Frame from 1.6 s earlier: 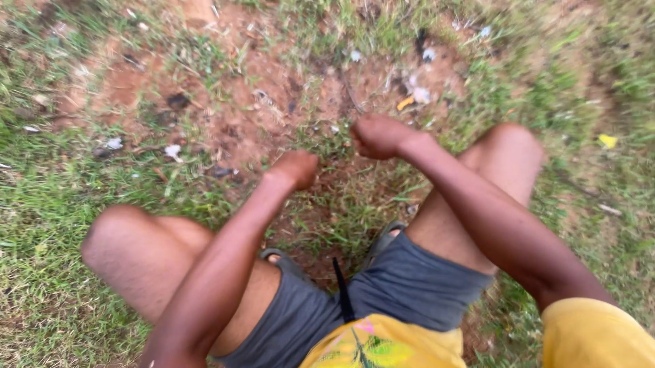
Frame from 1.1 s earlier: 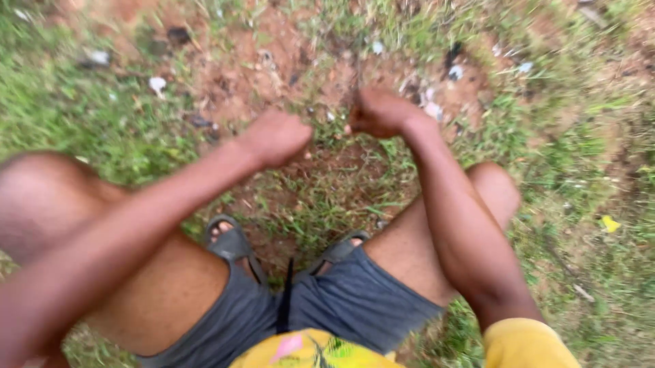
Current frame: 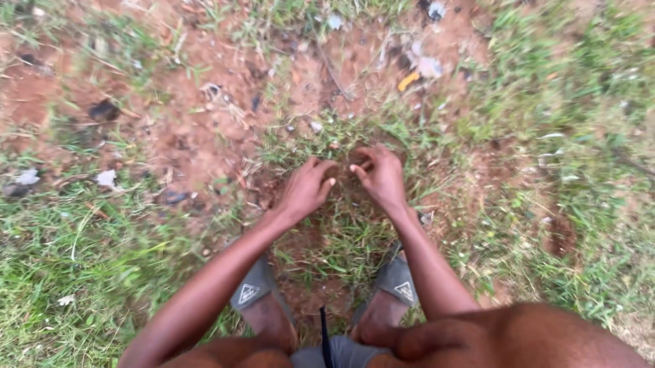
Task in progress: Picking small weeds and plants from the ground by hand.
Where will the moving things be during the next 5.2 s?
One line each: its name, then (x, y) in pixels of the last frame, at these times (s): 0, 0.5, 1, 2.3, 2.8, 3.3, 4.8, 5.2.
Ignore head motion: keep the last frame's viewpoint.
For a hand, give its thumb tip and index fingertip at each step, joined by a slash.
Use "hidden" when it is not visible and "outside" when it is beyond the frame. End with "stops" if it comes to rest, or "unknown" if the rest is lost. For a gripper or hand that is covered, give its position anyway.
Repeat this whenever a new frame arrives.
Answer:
thin pale weed sprig: hidden hidden (343, 135) (367, 135) hidden hidden hidden hidden
left hand: (332, 184)/(336, 168) (323, 157)/(337, 131) (311, 157)/(319, 140) (320, 155)/(330, 141) (321, 148)/(328, 140) (321, 156)/(338, 120) (322, 151)/(335, 130) (322, 153)/(333, 131)
right hand: (352, 169)/(355, 155) (331, 144)/(337, 129) (345, 138)/(342, 130) (356, 124)/(355, 125) (348, 189)/(348, 170) (338, 142)/(344, 123) (341, 134)/(349, 147) (348, 131)/(346, 145)

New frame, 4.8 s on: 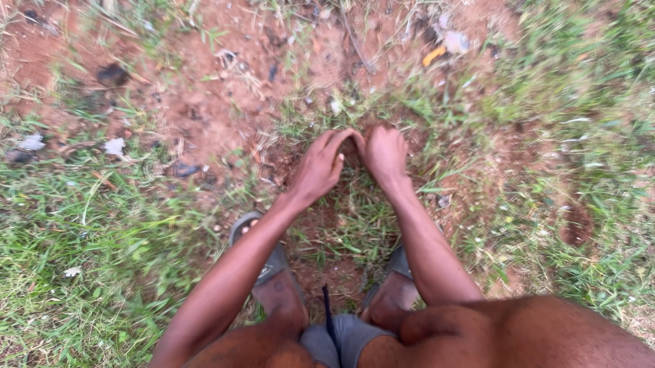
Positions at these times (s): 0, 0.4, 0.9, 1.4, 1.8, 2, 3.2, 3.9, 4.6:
left hand: (338, 157)/(351, 132) (338, 159)/(349, 133) (338, 159)/(350, 134) (333, 155)/(346, 132) (322, 157)/(332, 143) (310, 160)/(318, 145) (311, 153)/(308, 137) (308, 138)/(303, 114) (276, 123)/(274, 127)
right hand: (358, 131)/(367, 144) (365, 128)/(364, 142) (364, 133)/(367, 150) (404, 136)/(406, 163) (365, 161)/(366, 159) (352, 155)/(357, 136) (337, 177)/(332, 153) (341, 165)/(337, 156) (336, 169)/(332, 162)

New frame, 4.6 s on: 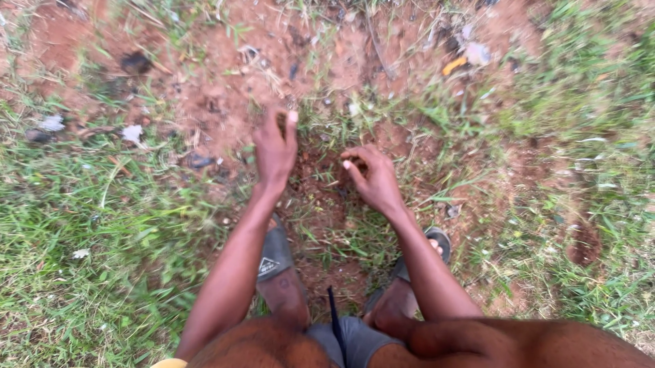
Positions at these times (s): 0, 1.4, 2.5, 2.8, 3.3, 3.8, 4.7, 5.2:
small green grass tuft: hidden (307, 120) (306, 143) (303, 160) (319, 154) (331, 171) hidden hidden
left hand: (293, 116)/(291, 121) (303, 122)/(302, 134) (309, 134)/(307, 154) (306, 150)/(302, 174) (311, 133)/(306, 158) (328, 157)/(313, 178) (327, 145)/(332, 145) (315, 150)/(317, 146)
right hand: (347, 166)/(344, 158) (343, 168)/(340, 163) (345, 171)/(342, 164) (348, 166)/(345, 160) (360, 164)/(355, 159) (370, 156)/(368, 149) (351, 169)/(347, 158) (338, 169)/(336, 152)

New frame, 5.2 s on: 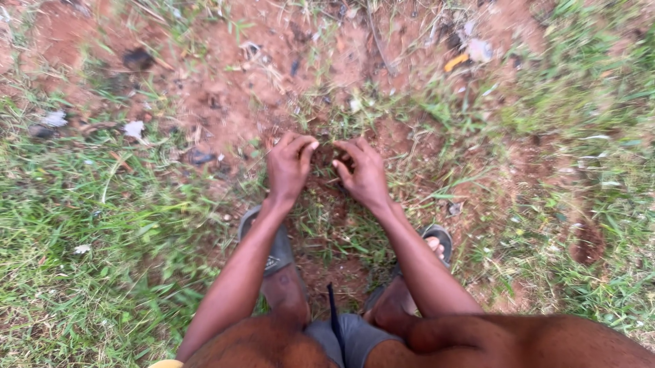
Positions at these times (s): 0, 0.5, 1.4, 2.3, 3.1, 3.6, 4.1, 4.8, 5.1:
left hand: (313, 145)/(315, 141) (306, 132)/(306, 130) (333, 151)/(330, 131) (335, 142)/(335, 142) (332, 150)/(331, 131) (327, 142)/(328, 140) (329, 156)/(331, 152) (337, 149)/(337, 138) (336, 145)/(334, 145)
right hand: (336, 164)/(334, 147) (315, 154)/(318, 129) (347, 142)/(349, 127) (334, 153)/(337, 133) (340, 138)/(338, 136) (341, 145)/(341, 140) (359, 146)/(359, 145) (364, 180)/(362, 166) (365, 158)/(366, 152)

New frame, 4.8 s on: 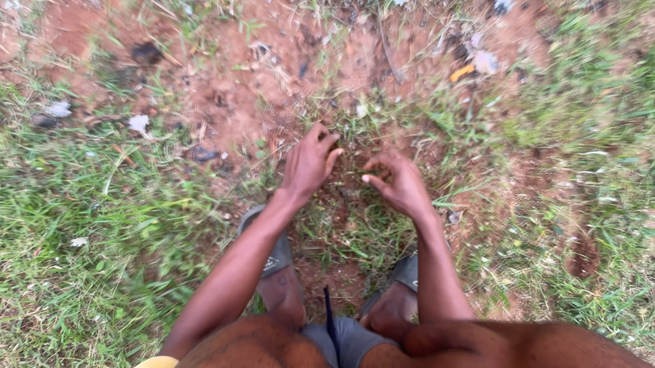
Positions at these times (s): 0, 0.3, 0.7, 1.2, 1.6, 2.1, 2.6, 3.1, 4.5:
tiny green weed: hidden hidden hidden hidden hidden hidden hidden (311, 133) (301, 111)
left hand: (339, 151)/(338, 141) (337, 147)/(335, 147) (337, 146)/(337, 143) (334, 145)/(334, 145) (328, 152)/(328, 149) (332, 167)/(331, 165) (326, 175)/(329, 173) (300, 146)/(306, 144) (323, 111)/(321, 114)
right hand: (364, 182)/(363, 169) (366, 160)/(367, 155) (358, 156)/(364, 140) (357, 149)/(363, 135) (349, 146)/(356, 136) (349, 146)/(355, 132) (363, 149)/(362, 138) (361, 151)/(361, 142) (357, 155)/(357, 146)

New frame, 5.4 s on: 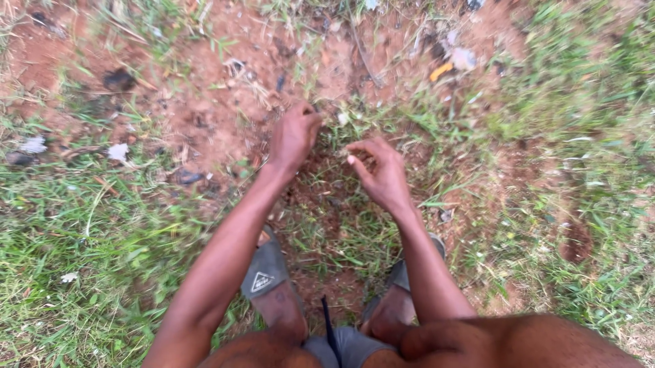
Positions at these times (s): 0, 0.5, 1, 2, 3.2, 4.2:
left hand: (319, 119)/(320, 123) (311, 118)/(322, 122) (308, 153)/(316, 151) (235, 320)/(234, 333) outside outside/(213, 337)
right hand: (348, 159)/(348, 148) (350, 160)/(348, 151) (354, 159)/(352, 151) (374, 312)/(380, 320) (291, 199)/(293, 181) (285, 175)/(291, 160)

